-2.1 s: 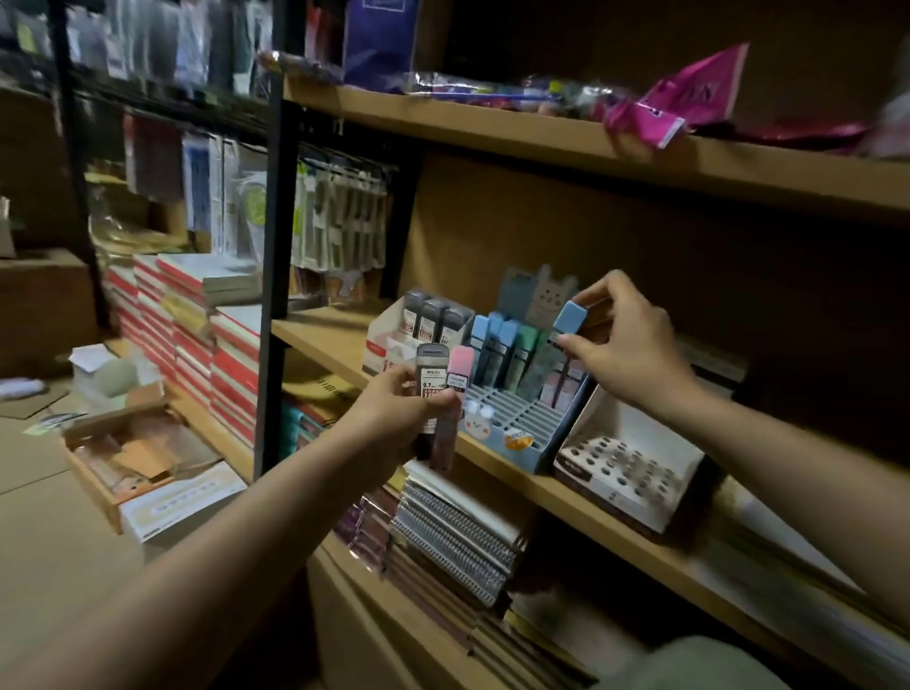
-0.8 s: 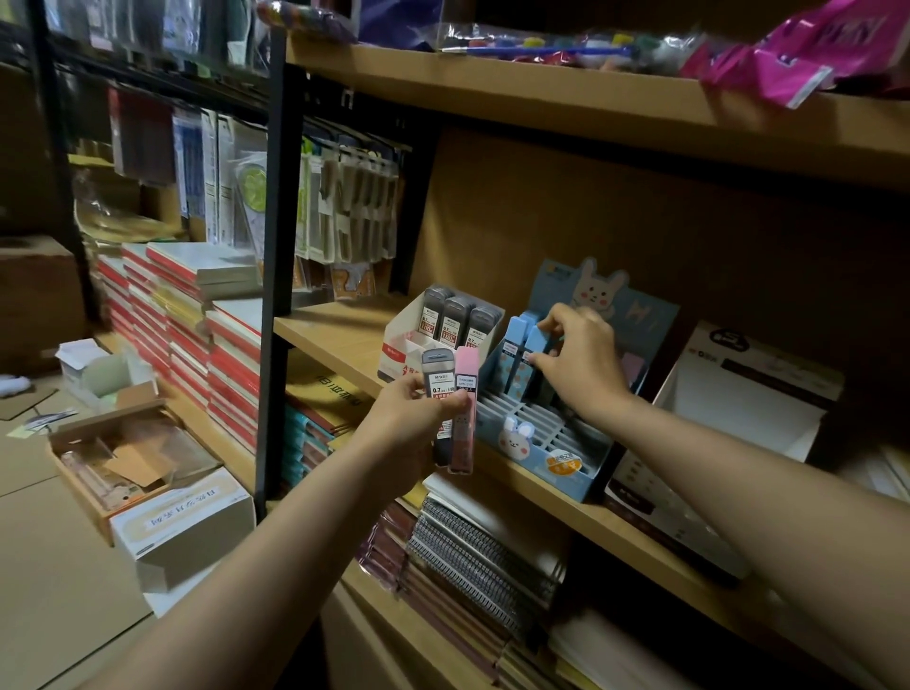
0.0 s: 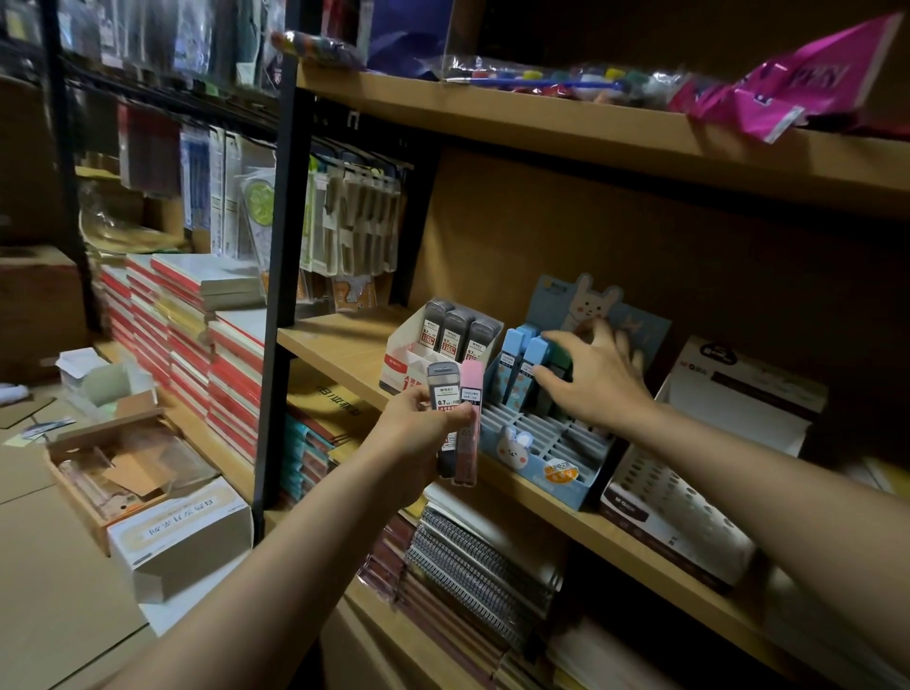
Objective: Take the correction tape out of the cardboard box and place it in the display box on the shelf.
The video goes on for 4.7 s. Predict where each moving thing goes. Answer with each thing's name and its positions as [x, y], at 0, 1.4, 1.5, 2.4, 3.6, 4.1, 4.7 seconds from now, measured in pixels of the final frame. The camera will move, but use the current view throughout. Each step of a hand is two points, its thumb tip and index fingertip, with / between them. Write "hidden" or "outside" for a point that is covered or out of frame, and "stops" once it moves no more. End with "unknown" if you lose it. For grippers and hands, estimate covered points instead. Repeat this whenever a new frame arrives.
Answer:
pink-capped slim case: [468, 423] [617, 379] [607, 385] hidden hidden hidden [594, 397]
dark labeled refill case: [446, 413] [505, 439] [507, 438] [489, 413] [429, 325] [422, 336] [413, 344]
left hand: [472, 411]/[465, 397] [511, 445]/[518, 418] [513, 442]/[518, 419] [486, 413]/[488, 388] [434, 392]/[428, 345] [441, 398]/[426, 340] outside
right hand: [532, 361]/[543, 325] [613, 364]/[625, 341] [605, 369]/[616, 350] [543, 363]/[551, 336] [435, 302]/[442, 297] [427, 313]/[434, 300] [354, 651]/[351, 658]

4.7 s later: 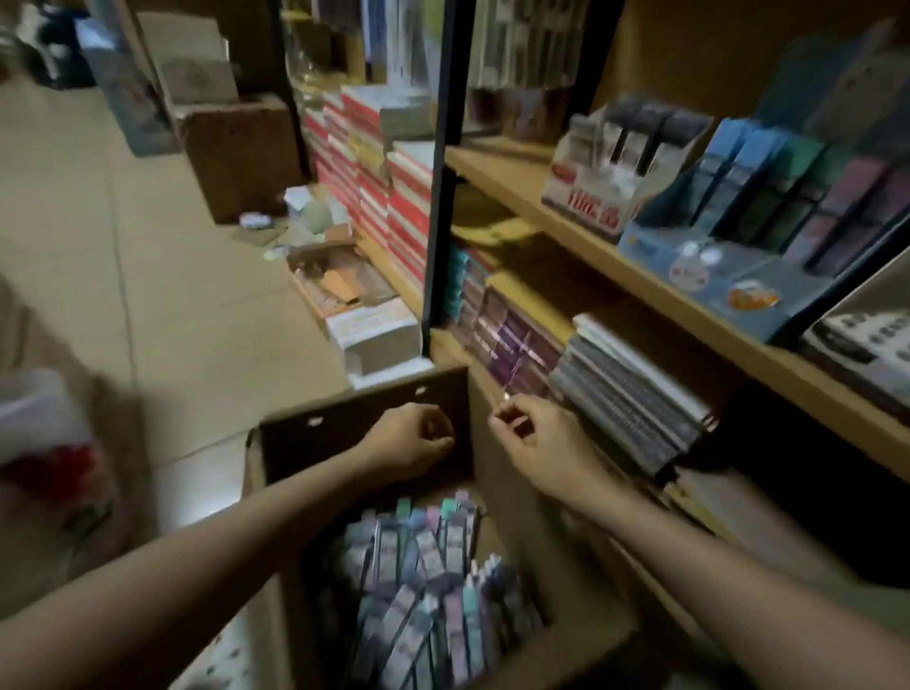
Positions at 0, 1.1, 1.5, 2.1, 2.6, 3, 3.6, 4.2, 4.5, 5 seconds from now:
dark labeled refill case: hidden [401, 589] [402, 576] [416, 570] [398, 578] [409, 550] [517, 345] [635, 238] [632, 231] [621, 232]
pink-capped slim case: hidden [456, 644] [457, 622] [435, 580] [418, 585] [429, 558] [543, 371] [676, 252] [671, 241] [656, 242]
green-capped slim case: hidden [467, 632] [467, 632] [467, 632] [463, 637] [457, 547] [616, 358] [879, 165] [827, 170] [803, 192]
left hand: [452, 438]/[452, 437] [402, 585]/[396, 581] [404, 575]/[402, 559] [436, 574]/[415, 551] [417, 577]/[403, 564] [430, 555]/[417, 542] [547, 365]/[557, 354] [676, 256]/[683, 259] [674, 245]/[684, 244] [660, 245]/[670, 243]
right hand: [495, 418]/[492, 423] [446, 636]/[449, 592] [454, 601]/[457, 580] [444, 562]/[450, 539] [457, 635]/[457, 591] [461, 536]/[459, 509] [609, 327]/[633, 283] [891, 136]/outside [845, 139]/[886, 95] [817, 154]/[844, 127]

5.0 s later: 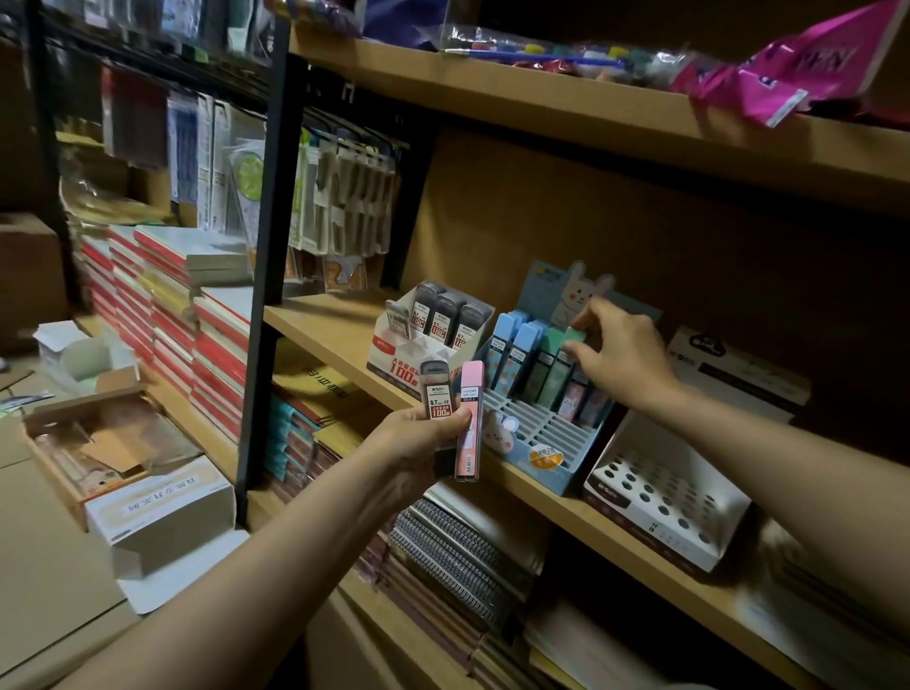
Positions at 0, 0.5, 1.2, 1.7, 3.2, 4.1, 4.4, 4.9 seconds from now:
dark labeled refill case: [439, 408] [455, 407] [463, 419] [466, 416] [422, 298] [417, 308] [415, 317] [410, 316]
pink-capped slim case: [469, 420] [483, 422] [619, 343] [603, 386] hidden hidden hidden hidden
left hand: [473, 419]/[480, 417] [484, 420]/[492, 419] [487, 436]/[497, 414] [471, 427]/[470, 384] [389, 366]/[352, 326] [434, 389]/[390, 329] stops
right hand: [562, 345]/[573, 328] [567, 341]/[577, 343] [620, 319]/[637, 288] [603, 370]/[612, 350] [425, 268]/[437, 255] [416, 287]/[425, 277] [415, 293]/[420, 279] [407, 289]/[415, 286]

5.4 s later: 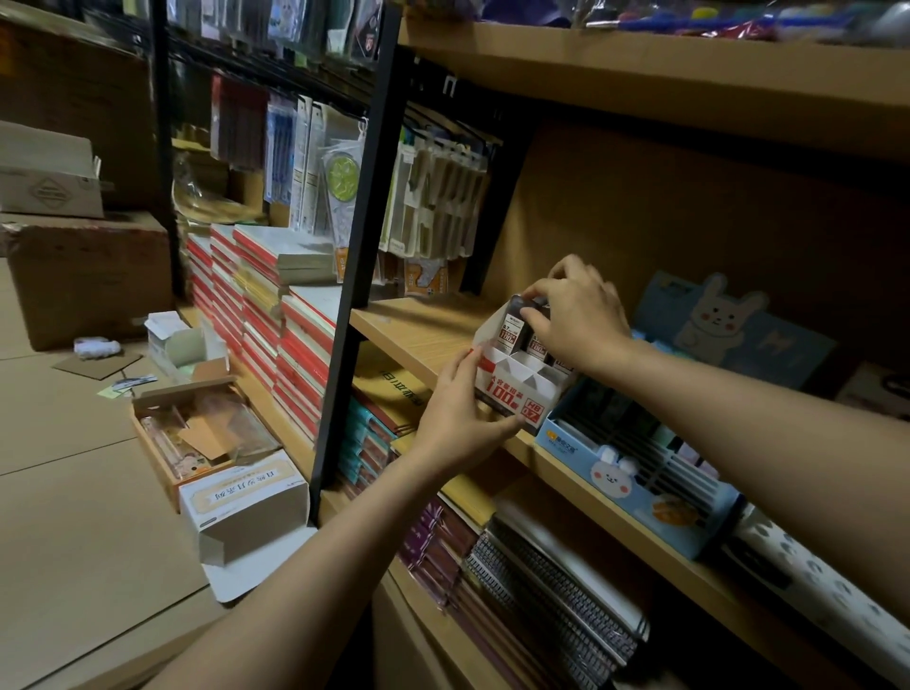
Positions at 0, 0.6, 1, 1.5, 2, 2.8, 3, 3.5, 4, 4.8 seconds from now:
dark labeled refill case: hidden outside outside outside outside outside outside outside [500, 560] [599, 460]
pink-capped slim case: hidden hidden hidden outside outside outside outside outside [593, 599] [780, 424]
left hand: [523, 416]/[482, 337] outside outside outside outside outside outside outside [499, 555]/[499, 540] [598, 446]/[601, 435]
right hand: [524, 304]/[526, 291] outside outside outside outside outside outside outside [566, 558]/[586, 503] [767, 403]/[801, 376]

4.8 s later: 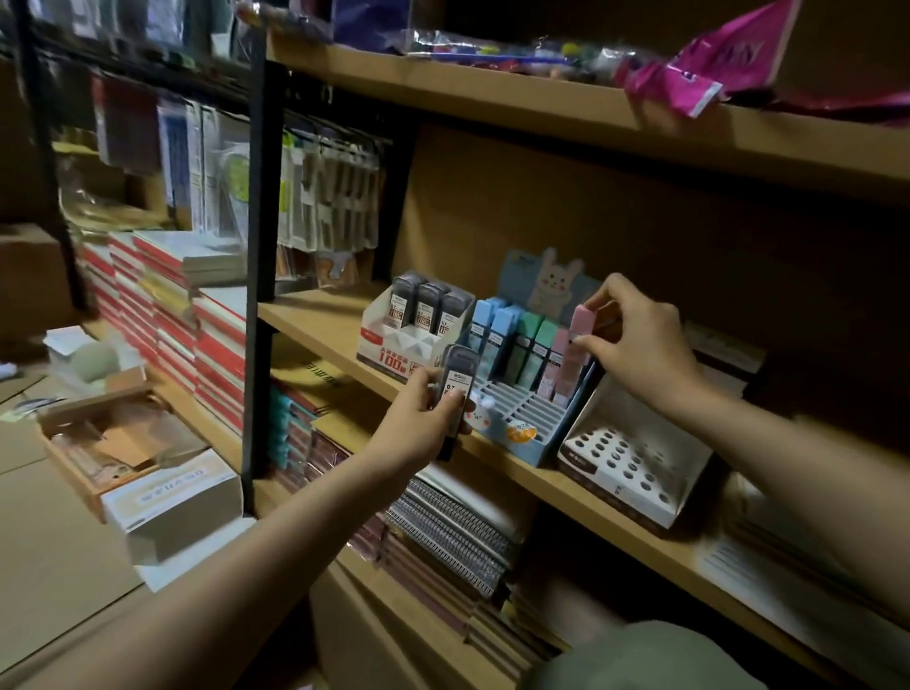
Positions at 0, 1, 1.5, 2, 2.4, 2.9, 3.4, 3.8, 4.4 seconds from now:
dark labeled refill case: [454, 397] [449, 397] [440, 381] [419, 311] [407, 279] [392, 305] [394, 307] [394, 307] hidden
pink-capped slim case: [573, 353] [551, 367] [546, 365] [542, 363] [542, 363] [542, 363] [542, 363] [542, 363] hidden
left hand: [456, 388]/[459, 379] [451, 387]/[458, 376] [442, 375]/[455, 354] [401, 340]/[387, 311] [404, 355]/[396, 312] [401, 362]/[395, 316] [392, 368]/[385, 309] [329, 521]/[323, 533] outside
right hand: [572, 340]/[586, 317] [550, 365]/[562, 345] [467, 339]/[466, 321] [429, 284]/[430, 270] [417, 248]/[420, 240] [388, 283]/[394, 269] [408, 293]/[405, 258] [347, 523]/[344, 513] outside

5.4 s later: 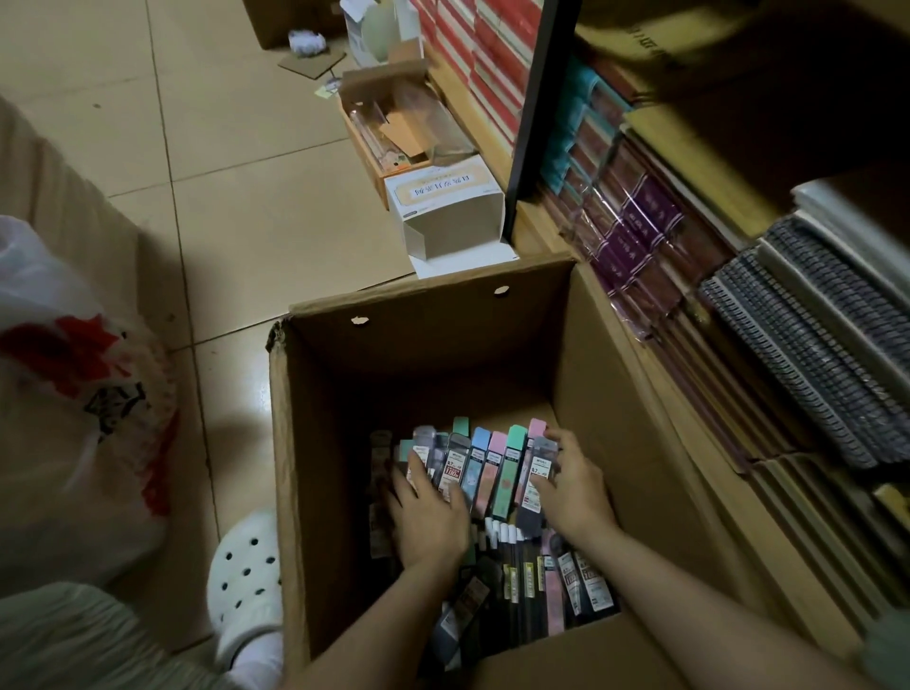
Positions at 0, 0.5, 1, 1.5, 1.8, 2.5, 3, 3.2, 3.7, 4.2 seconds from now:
dark labeled refill case: [536, 485] [537, 498] [453, 476] [437, 475] [460, 478] hidden hidden hidden hidden hidden
dark labeled refill case: hidden hidden hidden [511, 471] [513, 495] [456, 478] [461, 452] [486, 410] [807, 285] outside
blue-capped slim case: [473, 465] [473, 465] [473, 465] [473, 465] [473, 465] [488, 460] [508, 443] [556, 401] hidden hidden
left hand: [453, 476]/[405, 447] [487, 511]/[443, 461] [453, 480]/[460, 472] [438, 485]/[444, 477] [464, 481]/[471, 475] [453, 483]/[453, 472] [462, 460]/[462, 447] [491, 424]/[485, 408] [839, 307]/[857, 286] outside
right hand: [537, 480]/[543, 434] [547, 485]/[553, 448] [493, 445]/[490, 423] [516, 460]/[516, 426] [516, 480]/[516, 446] [488, 444]/[499, 437] [510, 422]/[520, 414] [555, 369]/[562, 353] outside unknown

